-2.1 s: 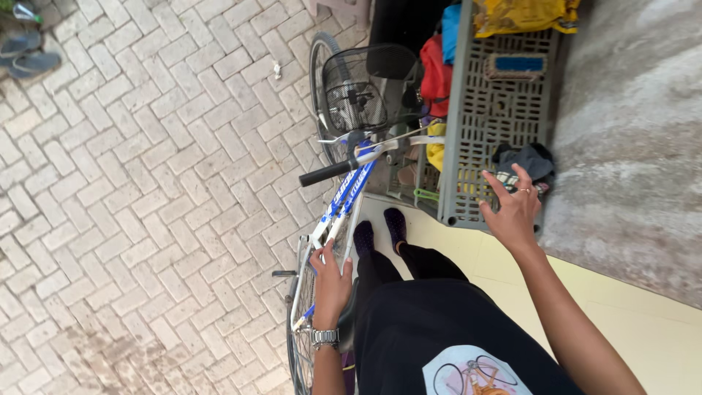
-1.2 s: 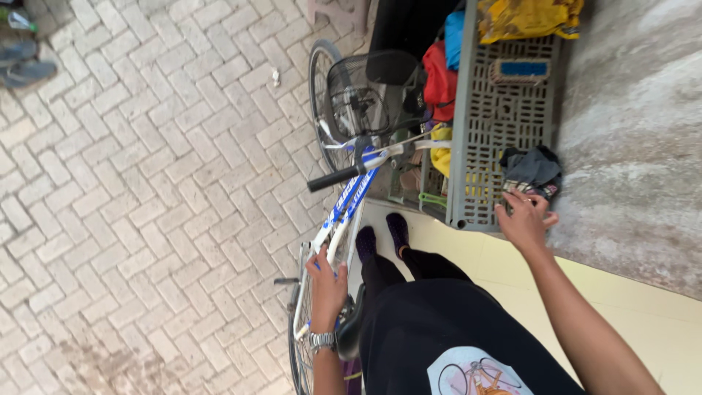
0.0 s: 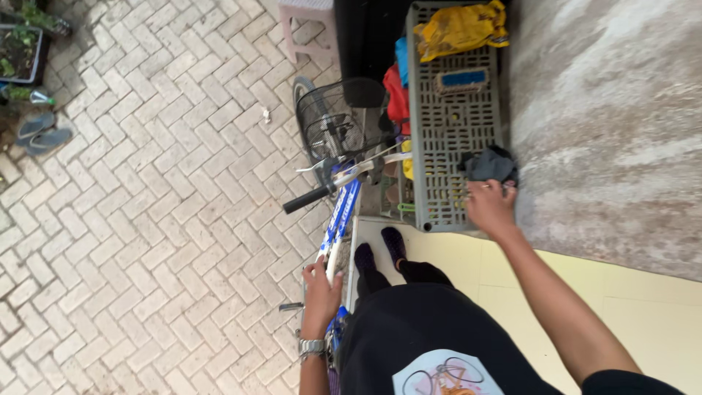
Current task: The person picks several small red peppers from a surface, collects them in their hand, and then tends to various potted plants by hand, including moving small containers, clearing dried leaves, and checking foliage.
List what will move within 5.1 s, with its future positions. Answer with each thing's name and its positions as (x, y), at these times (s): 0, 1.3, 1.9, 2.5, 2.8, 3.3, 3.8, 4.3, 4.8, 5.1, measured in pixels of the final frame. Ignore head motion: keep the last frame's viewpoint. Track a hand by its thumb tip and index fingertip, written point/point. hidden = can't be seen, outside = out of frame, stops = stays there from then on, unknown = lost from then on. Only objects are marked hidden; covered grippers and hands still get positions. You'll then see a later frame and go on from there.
left hand: (339, 272)/(320, 254) (388, 269)/(388, 260) (569, 365)/(572, 352) outside outside outside outside outside outside outside
right hand: (467, 201)/(466, 184) (501, 342)/(500, 331) outside outside outside outside outside outside outside outside

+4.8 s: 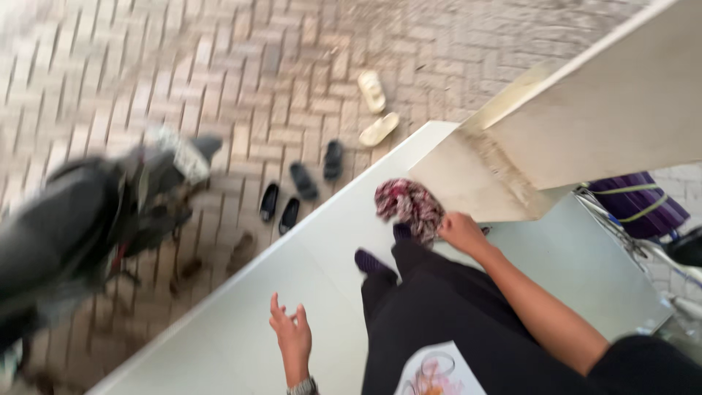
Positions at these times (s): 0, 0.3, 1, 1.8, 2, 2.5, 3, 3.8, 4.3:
bunch of small red chili peppers: hidden hidden hidden (562, 101) (562, 101) (562, 101) (559, 98) (569, 125) hidden
left hand: (299, 305)/(274, 293) (345, 272)/(322, 252) (573, 272)/(564, 255) (688, 152)/(678, 151) (680, 144)/(668, 138) (625, 132)/(623, 125) (592, 119)/(590, 109) (611, 136)/(609, 130) (600, 142)/(592, 139)
right hand: (441, 233)/(449, 231) (475, 256)/(482, 221) (675, 323)/(685, 298) outside outside (614, 98)/(602, 82) (583, 94)/(567, 69) (582, 116)/(577, 97) (583, 118)/(576, 110)

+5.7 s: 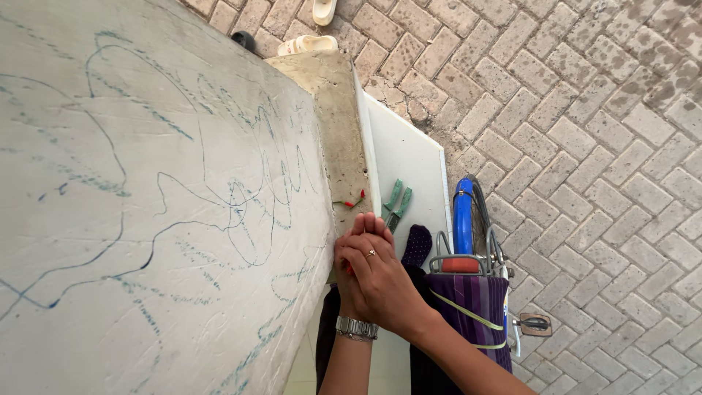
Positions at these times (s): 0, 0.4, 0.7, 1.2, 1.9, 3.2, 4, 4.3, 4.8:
bunch of small red chili peppers: hidden hidden (356, 265) (355, 262) (347, 288) (299, 327) (323, 354) (355, 301) (345, 254)
pair of green-handled knives: (396, 206) (396, 206) (396, 206) (396, 206) (396, 206) (396, 206) (396, 206) (396, 206) (377, 214)
left hand: (349, 232)/(363, 217) (340, 247)/(355, 224) (340, 244)/(351, 224) (340, 256)/(358, 229) (332, 266)/(342, 262) (290, 312)/(311, 309) (320, 338)/(335, 345) (359, 282)/(372, 288) (352, 236)/(363, 241)
right hand: (345, 272)/(340, 252) (346, 285)/(342, 264) (384, 260)/(368, 239) (346, 273)/(345, 241) (352, 206)/(347, 196) (311, 379)/(306, 371) (390, 368)/(393, 357) (395, 261)/(393, 251) (391, 191)/(415, 191)

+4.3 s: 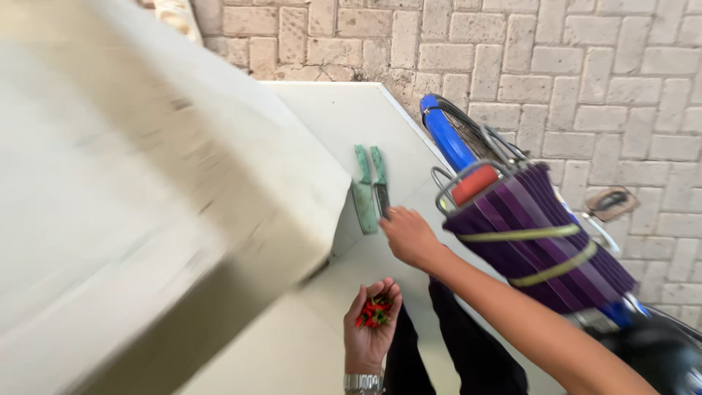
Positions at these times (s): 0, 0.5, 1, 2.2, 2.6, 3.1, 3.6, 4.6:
bunch of small red chili peppers: (375, 313) (346, 260) (353, 288) outside outside outside outside (67, 332)
pair of green-handled knives: (372, 188) (366, 196) (389, 193) outside outside outside outside outside
left hand: (360, 287)/(378, 285) (338, 238)/(351, 236) (342, 264)/(355, 264) outside outside outside outside (2, 334)/(14, 325)
right hand: (394, 234)/(386, 224) (357, 165)/(381, 149) (380, 187)/(392, 184) outside outside outside outside outside

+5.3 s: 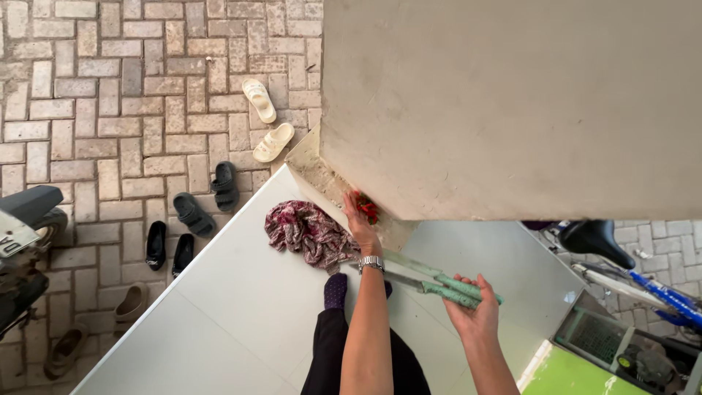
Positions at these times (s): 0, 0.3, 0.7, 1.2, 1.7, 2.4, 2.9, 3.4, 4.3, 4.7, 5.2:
pair of green-handled knives: (430, 280) (432, 276) (433, 273) (433, 274) (433, 279) (444, 315) (449, 357) (408, 334) (373, 264) (370, 272) (362, 269)
left hand: (343, 209)/(343, 191) (338, 208)/(341, 191) (330, 210)/(343, 192) (322, 204)/(340, 188) (342, 198)/(340, 184) (339, 217)/(351, 218) (348, 216)/(355, 208) (309, 274)/(313, 273) (332, 230)/(334, 230) stops
right hand: (481, 277)/(477, 284) (482, 272)/(478, 280) (481, 272)/(478, 279) (483, 273)/(479, 281) (482, 279)/(478, 286) (491, 317)/(487, 323) (492, 365)/(487, 371) (445, 335)/(442, 339) (396, 258)/(396, 258) (392, 263)/(394, 266) (386, 268)/(391, 264)

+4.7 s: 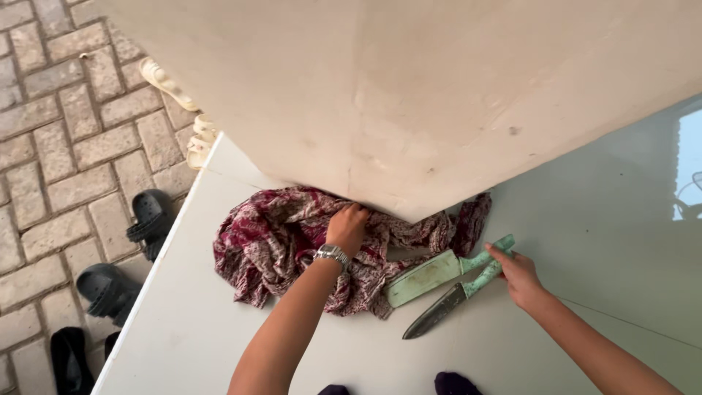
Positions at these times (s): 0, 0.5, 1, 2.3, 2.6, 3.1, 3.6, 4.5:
pair of green-handled knives: (455, 280) (440, 279) (440, 279) (440, 279) (440, 279) (440, 279) hidden hidden
left hand: (356, 224)/(361, 219) (348, 223)/(352, 216) (412, 251)/(405, 227) outside outside outside outside outside
right hand: (490, 245)/(492, 250) (486, 259)/(491, 247) (425, 265)/(410, 240) (360, 351)/(326, 306) (278, 344)/(260, 310) (236, 289)/(225, 261) (97, 254)/(86, 246) (170, 222)/(138, 198)

